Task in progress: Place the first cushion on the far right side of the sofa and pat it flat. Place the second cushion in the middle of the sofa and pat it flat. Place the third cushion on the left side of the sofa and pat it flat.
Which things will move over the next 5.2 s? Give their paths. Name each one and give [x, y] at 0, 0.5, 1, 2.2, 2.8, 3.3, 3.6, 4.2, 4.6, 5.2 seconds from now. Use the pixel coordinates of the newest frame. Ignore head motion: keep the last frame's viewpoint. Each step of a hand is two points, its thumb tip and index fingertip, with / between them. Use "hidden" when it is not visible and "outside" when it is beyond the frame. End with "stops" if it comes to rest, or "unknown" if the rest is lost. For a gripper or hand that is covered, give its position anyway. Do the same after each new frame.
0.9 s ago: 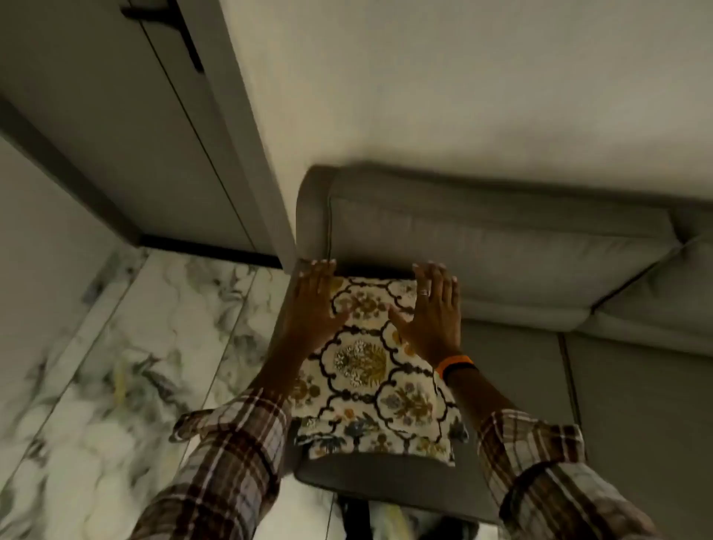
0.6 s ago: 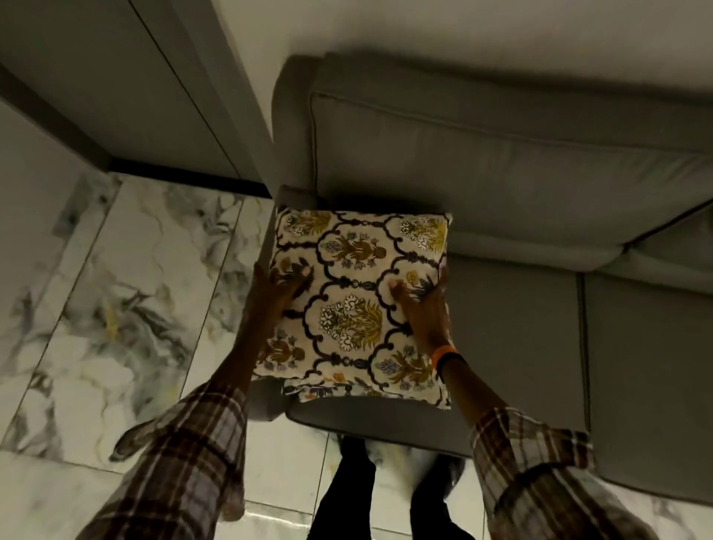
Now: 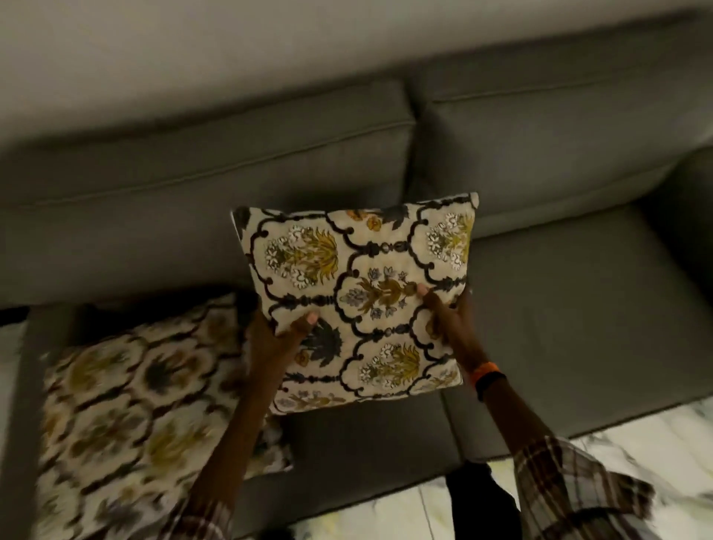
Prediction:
floral patterned cushion: [362, 298] [660, 215] [679, 192] hidden hidden [584, 243] stops
floral patterned cushion: [145, 418] hidden hidden [152, 415] [274, 347] [417, 246] [416, 243] [386, 289] stops
floral patterned cushion: hidden hidden hidden hidden [174, 421] [174, 421] [174, 421] [217, 408] [214, 369] [183, 301]
left hand: [316, 313]/[277, 291] [623, 258]/[582, 226] [644, 223]/[582, 207] [112, 381]/[70, 379] [222, 345]/[187, 338] [396, 272]/[349, 249] [396, 276]/[349, 255] [173, 395]/[129, 390] [133, 381]/[94, 369] [126, 352]/[66, 332]
right hand: [421, 289]/[434, 270] outside/[704, 216] [712, 188]/[709, 191] [174, 362]/[218, 333] [310, 330]/[323, 314] [461, 266]/[472, 237] [457, 265]/[479, 238] [237, 386]/[269, 362] [201, 389]/[230, 354] [198, 346]/[225, 306]

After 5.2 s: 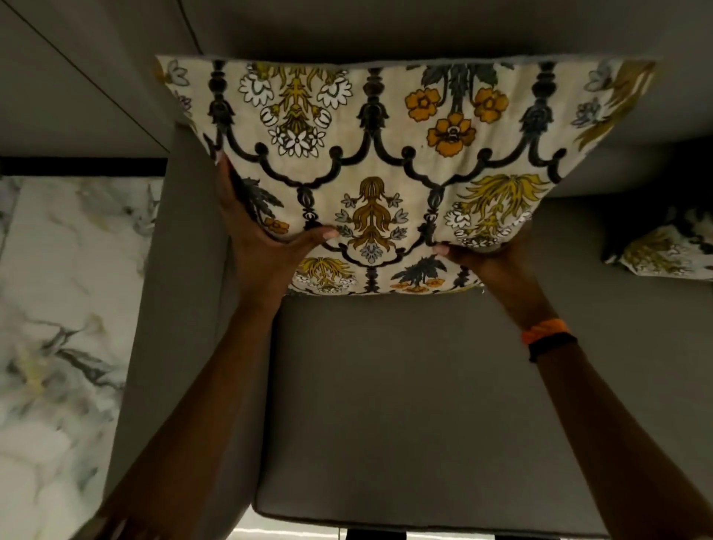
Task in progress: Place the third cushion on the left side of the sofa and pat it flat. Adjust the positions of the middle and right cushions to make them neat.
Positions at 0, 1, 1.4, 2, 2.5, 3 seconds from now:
floral patterned cushion: [674, 247] [674, 247] [674, 247] [702, 168] [620, 200] [620, 200]
floral patterned cushion: [384, 178] [390, 172] [503, 264] [503, 264] [503, 264] hidden
left hand: [334, 226]/[243, 171] [405, 254]/[346, 185] [592, 398]/[565, 323] outside outside outside
right hand: [432, 248]/[476, 196] [415, 240]/[512, 193] [634, 325]/[707, 286] outside outside outside

